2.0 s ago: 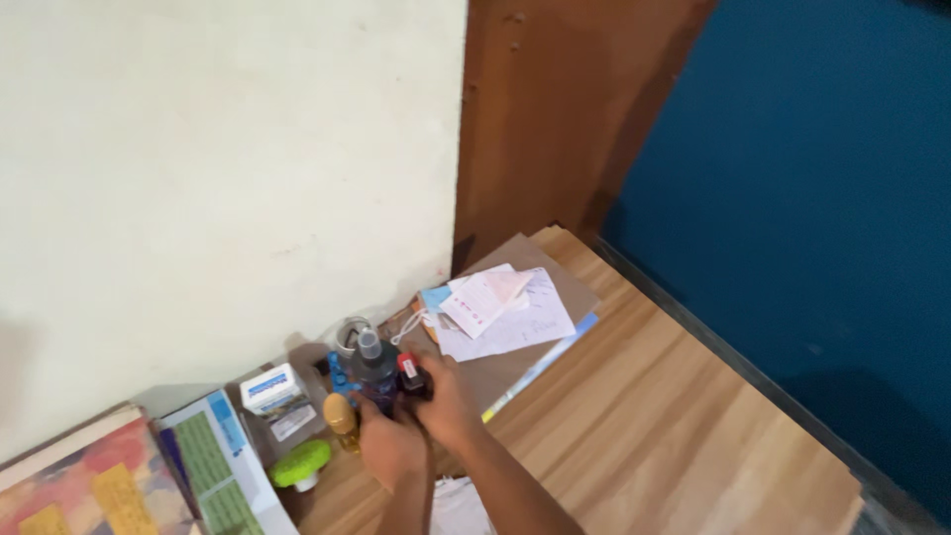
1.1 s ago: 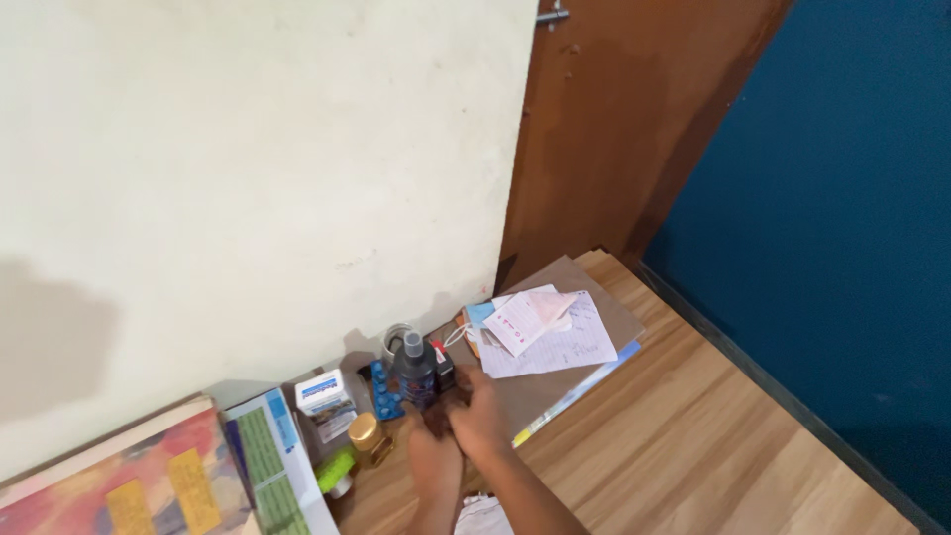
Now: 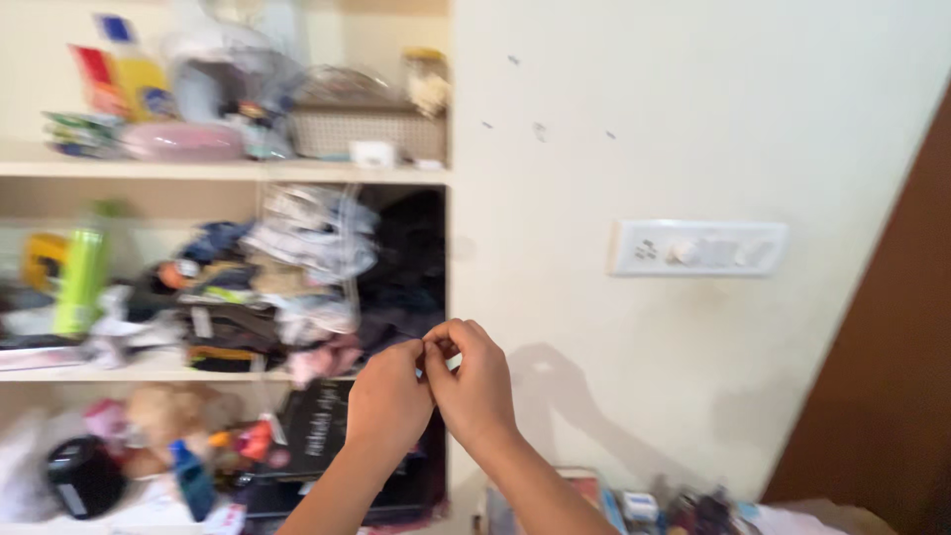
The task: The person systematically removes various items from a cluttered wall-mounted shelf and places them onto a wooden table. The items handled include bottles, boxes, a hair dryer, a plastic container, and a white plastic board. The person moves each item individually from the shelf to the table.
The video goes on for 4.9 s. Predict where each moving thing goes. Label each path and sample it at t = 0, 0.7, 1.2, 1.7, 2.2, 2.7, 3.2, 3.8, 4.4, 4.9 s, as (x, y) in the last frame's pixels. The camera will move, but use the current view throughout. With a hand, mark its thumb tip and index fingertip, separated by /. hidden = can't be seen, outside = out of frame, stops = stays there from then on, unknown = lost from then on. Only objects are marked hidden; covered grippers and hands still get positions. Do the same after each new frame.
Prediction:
stack of green and blue soap packets: (83, 135) (83, 135) (83, 135) (83, 135) (105, 139) (41, 138) (40, 140) (37, 133) (21, 128) (86, 155)
left hand: (431, 366)/(428, 358) (13, 226)/(23, 237) (65, 174)/(78, 173) (30, 120)/(37, 123) (70, 101)/(85, 131) (33, 109)/(54, 130) (35, 101)/(56, 128) (12, 94)/(27, 112) outside (26, 112)/(61, 131)
right hand: (428, 346)/(428, 346) outside (70, 156)/(65, 146) (80, 132)/(79, 118) (72, 152)/(68, 109) (33, 145)/(20, 105) (6, 131)/(19, 101) (26, 124)/(30, 104) (18, 89)/(50, 119) (83, 117)/(111, 142)

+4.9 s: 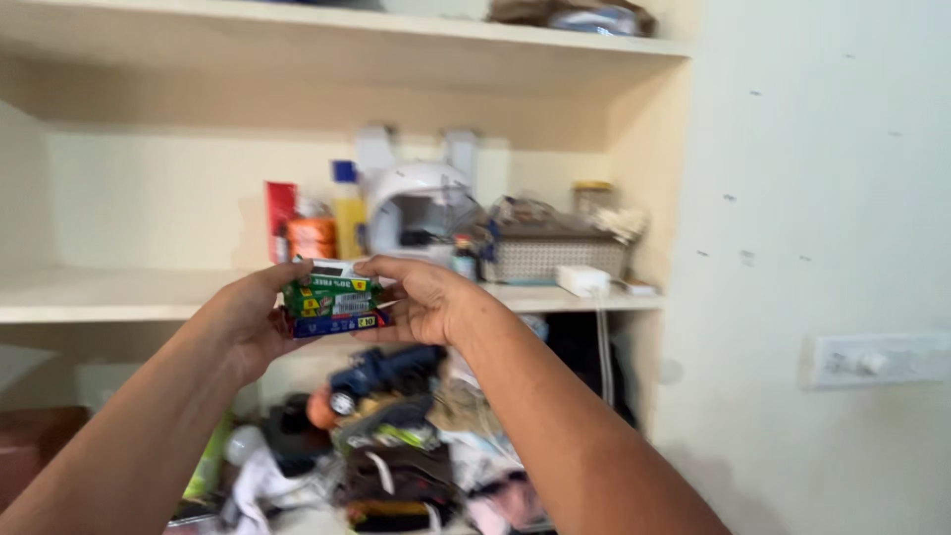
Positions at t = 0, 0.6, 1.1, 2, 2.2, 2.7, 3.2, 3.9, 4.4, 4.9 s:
stack of green and blue soap packets: (333, 300) (694, 410) outside outside outside outside outside outside stops
left hand: (303, 263)/(314, 277) (655, 361)/(671, 370) (912, 495)/(943, 512) outside outside outside outside outside outside (712, 469)/(711, 461)
right hand: (363, 266)/(362, 286) (743, 384)/(718, 395) outside outside outside outside outside outside outside (740, 455)/(729, 448)

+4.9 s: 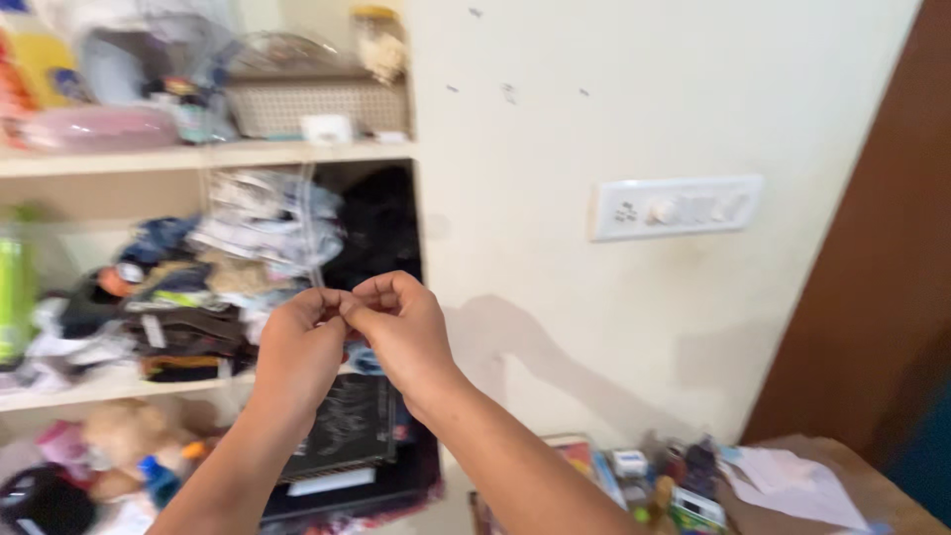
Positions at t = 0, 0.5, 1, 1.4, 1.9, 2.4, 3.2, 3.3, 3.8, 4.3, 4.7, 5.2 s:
left hand: (345, 316)/(360, 309) outside/(6, 227) outside outside outside outside outside/(9, 75) outside/(2, 72) outside outside outside outside
right hand: (348, 300)/(354, 295) outside outside outside outside outside outside outside outside outside outside outside

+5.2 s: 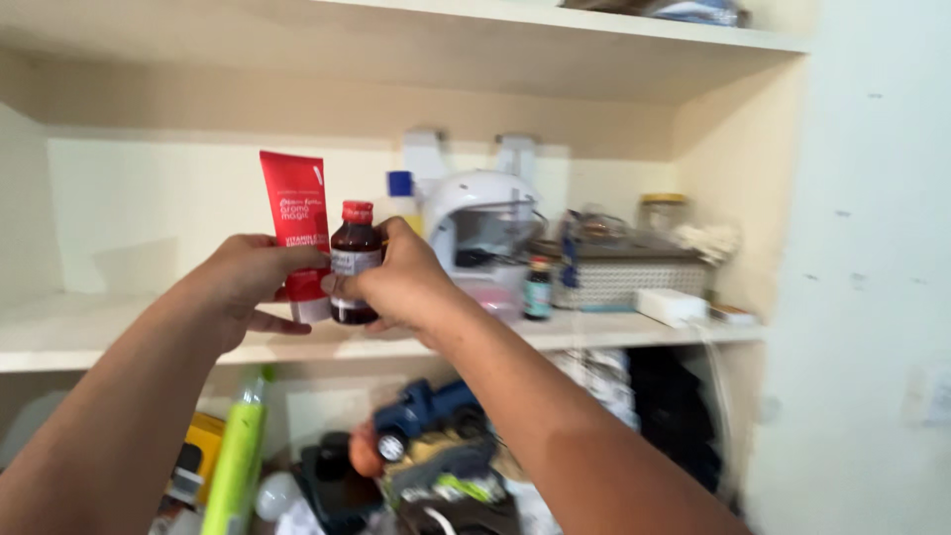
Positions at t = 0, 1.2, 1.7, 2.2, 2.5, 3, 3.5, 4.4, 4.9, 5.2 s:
red squeeze tube: (300, 233) outside outside outside outside outside outside outside outside hidden
brown syrup bottle with red cap: (355, 265) outside outside outside outside outside outside outside outside hidden
left hand: (322, 256)/(324, 263) outside outside outside outside outside outside outside outside outside/(935, 528)
right hand: (325, 289)/(360, 246) outside outside outside outside outside outside outside outside outside

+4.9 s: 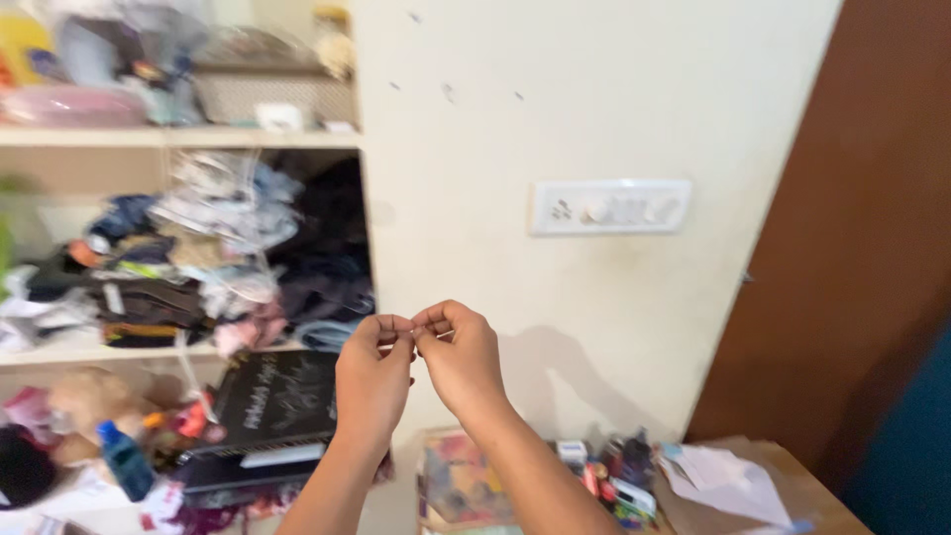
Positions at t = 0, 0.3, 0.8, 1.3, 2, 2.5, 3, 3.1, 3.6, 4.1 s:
left hand: (404, 333)/(410, 329) (175, 241)/(187, 236) outside outside outside outside/(21, 60) outside outside outside outside
right hand: (419, 327)/(415, 326) (181, 234)/(176, 230) outside outside outside outside/(1, 24) outside outside outside outside

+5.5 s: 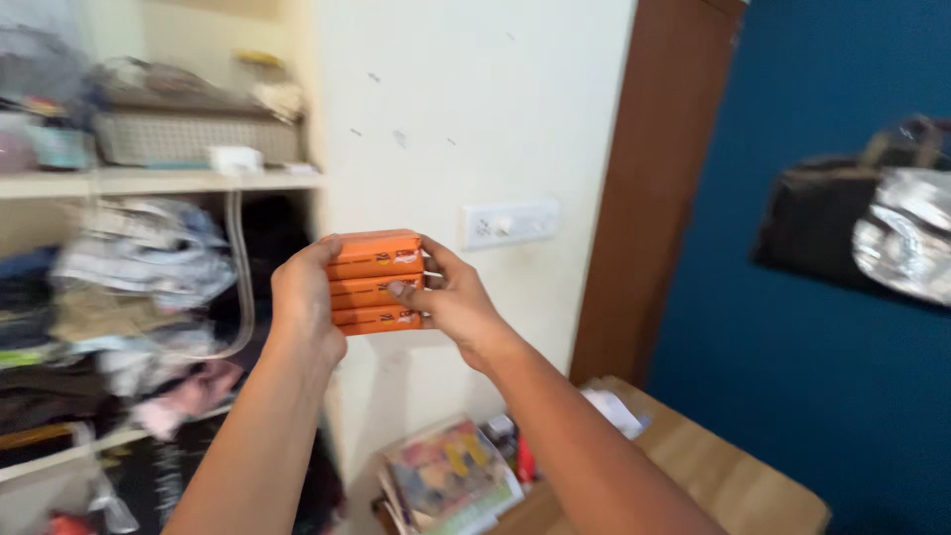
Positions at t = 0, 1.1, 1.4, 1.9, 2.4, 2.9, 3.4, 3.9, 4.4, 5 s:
stack of orange soap bars: (376, 282) (576, 399) (589, 442) (584, 446) (583, 453) (590, 447) (601, 423) (601, 423) hidden hidden
left hand: (329, 241)/(347, 236) (553, 399)/(534, 393) (577, 449)/(557, 440) (575, 454)/(556, 448) (586, 459)/(568, 465) (589, 463)/(569, 463) (577, 420)/(572, 417) (463, 312)/(464, 306) (171, 237)/(167, 223) outside
right hand: (391, 288)/(409, 240) (590, 414)/(580, 377) (605, 461)/(588, 427) (593, 464)/(583, 436) (593, 474)/(585, 458) (592, 466)/(593, 452) (589, 403)/(586, 390) (472, 317)/(467, 303) (172, 251)/(167, 223) outside

